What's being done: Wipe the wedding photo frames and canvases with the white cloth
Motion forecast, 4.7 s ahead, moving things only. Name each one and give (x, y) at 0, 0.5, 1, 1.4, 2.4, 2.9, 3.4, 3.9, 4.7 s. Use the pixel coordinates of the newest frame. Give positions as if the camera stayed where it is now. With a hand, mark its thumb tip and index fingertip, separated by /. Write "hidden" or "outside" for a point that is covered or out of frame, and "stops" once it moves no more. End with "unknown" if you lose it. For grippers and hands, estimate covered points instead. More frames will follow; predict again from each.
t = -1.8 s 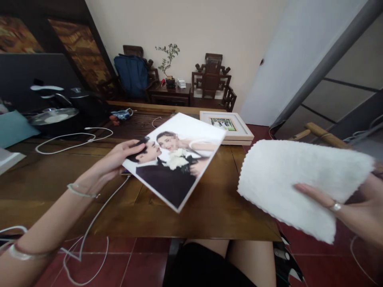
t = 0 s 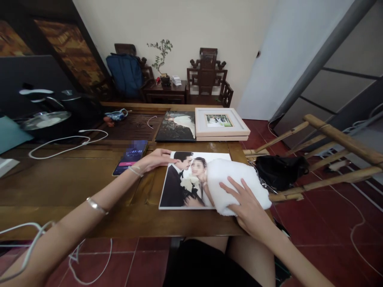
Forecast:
white cloth: (236, 186) (231, 204) (223, 152) (237, 207) (239, 213) (220, 152) (233, 205) (217, 153) (212, 179)
left hand: (179, 160)/(177, 155) (181, 187)/(184, 170) (181, 185)/(188, 172) (182, 182)/(183, 165) (181, 182)/(183, 167) (180, 182)/(183, 167) (181, 181)/(183, 167) (180, 182)/(183, 168) (177, 180)/(182, 165)
right hand: (243, 209)/(228, 212) (229, 222)/(230, 234) (228, 164)/(213, 161) (245, 230)/(234, 239) (251, 239)/(236, 245) (226, 163)/(212, 159) (241, 231)/(224, 236) (220, 164)/(205, 162) (216, 201)/(198, 200)

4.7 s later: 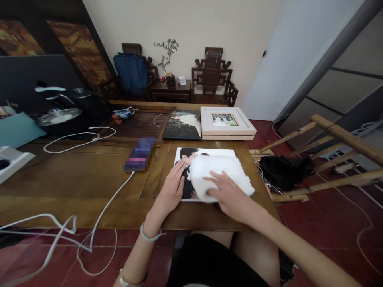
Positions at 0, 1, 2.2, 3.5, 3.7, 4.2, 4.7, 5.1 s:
white cloth: (218, 176) (219, 186) (223, 155) (239, 170) (231, 149) (247, 207) (227, 149) (238, 185)
right hand: (223, 198)/(205, 196) (219, 206)/(202, 205) (220, 168)/(207, 164) (248, 187)/(229, 184) (236, 158)/(221, 156) (264, 237)/(244, 241) (231, 161)/(216, 157) (251, 212)/(233, 212)

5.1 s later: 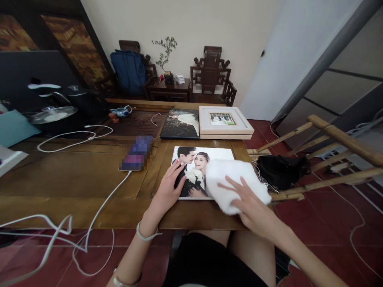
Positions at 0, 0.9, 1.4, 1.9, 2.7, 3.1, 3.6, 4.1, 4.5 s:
white cloth: (236, 184) (222, 163) (218, 172) (215, 166) (208, 152) (215, 198) (218, 151) (217, 146) (239, 181)
left hand: (186, 176)/(187, 164) (185, 177)/(187, 164) (183, 176)/(186, 163) (183, 175)/(186, 163) (180, 172)/(184, 159) (178, 175)/(182, 159) (186, 179)/(191, 166) (184, 177)/(188, 164) (184, 176)/(188, 164)
right hand: (247, 210)/(230, 211) (225, 184)/(209, 180) (221, 192)/(204, 189) (215, 184)/(199, 181) (202, 168)/(189, 162) (221, 222)/(205, 228) (216, 164)/(203, 159) (219, 158)/(206, 155) (249, 206)/(235, 209)

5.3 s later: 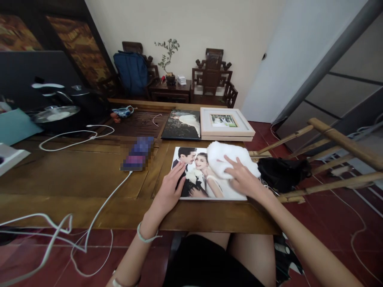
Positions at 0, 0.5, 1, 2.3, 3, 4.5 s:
white cloth: (232, 161) (234, 181) (230, 158) (229, 209) (213, 160) (239, 174)
right hand: (237, 180)/(223, 176) (246, 203)/(228, 202) (236, 175)/(221, 172) (234, 237)/(217, 238) (212, 175)/(198, 172) (241, 195)/(223, 190)

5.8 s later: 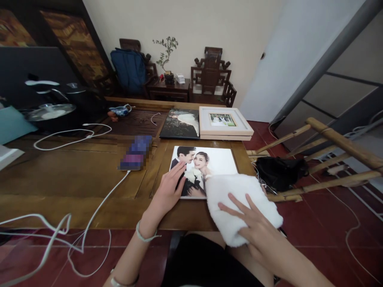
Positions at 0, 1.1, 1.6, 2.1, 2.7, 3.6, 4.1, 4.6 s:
white cloth: (241, 207) (240, 208) (221, 148) (231, 213) (212, 147) (210, 152) (212, 195) (202, 148)
left hand: (185, 178)/(189, 166) (185, 178)/(189, 166) (184, 178)/(189, 166) (184, 177)/(187, 163) (184, 177)/(185, 163) (181, 177)/(185, 162) (179, 173)/(181, 158) (184, 176)/(187, 164)
right hand: (255, 236)/(238, 242) (257, 238)/(239, 243) (224, 161)/(209, 158) (238, 243)/(220, 245) (210, 157)/(197, 155) (204, 164)/(192, 161) (221, 220)/(208, 227) (197, 161)/(185, 157)

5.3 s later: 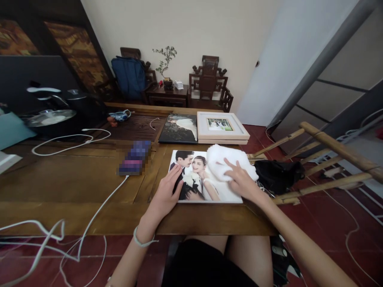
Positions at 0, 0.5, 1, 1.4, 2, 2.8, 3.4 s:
white cloth: (230, 163) (225, 174) (226, 164) (234, 204) (227, 162) (214, 151) (214, 198)
right hand: (235, 183)/(221, 180) (234, 194)/(216, 192) (230, 183)/(215, 179) (249, 233)/(231, 236) (232, 183)/(218, 180) (215, 164)/(200, 161) (220, 222)/(201, 223)

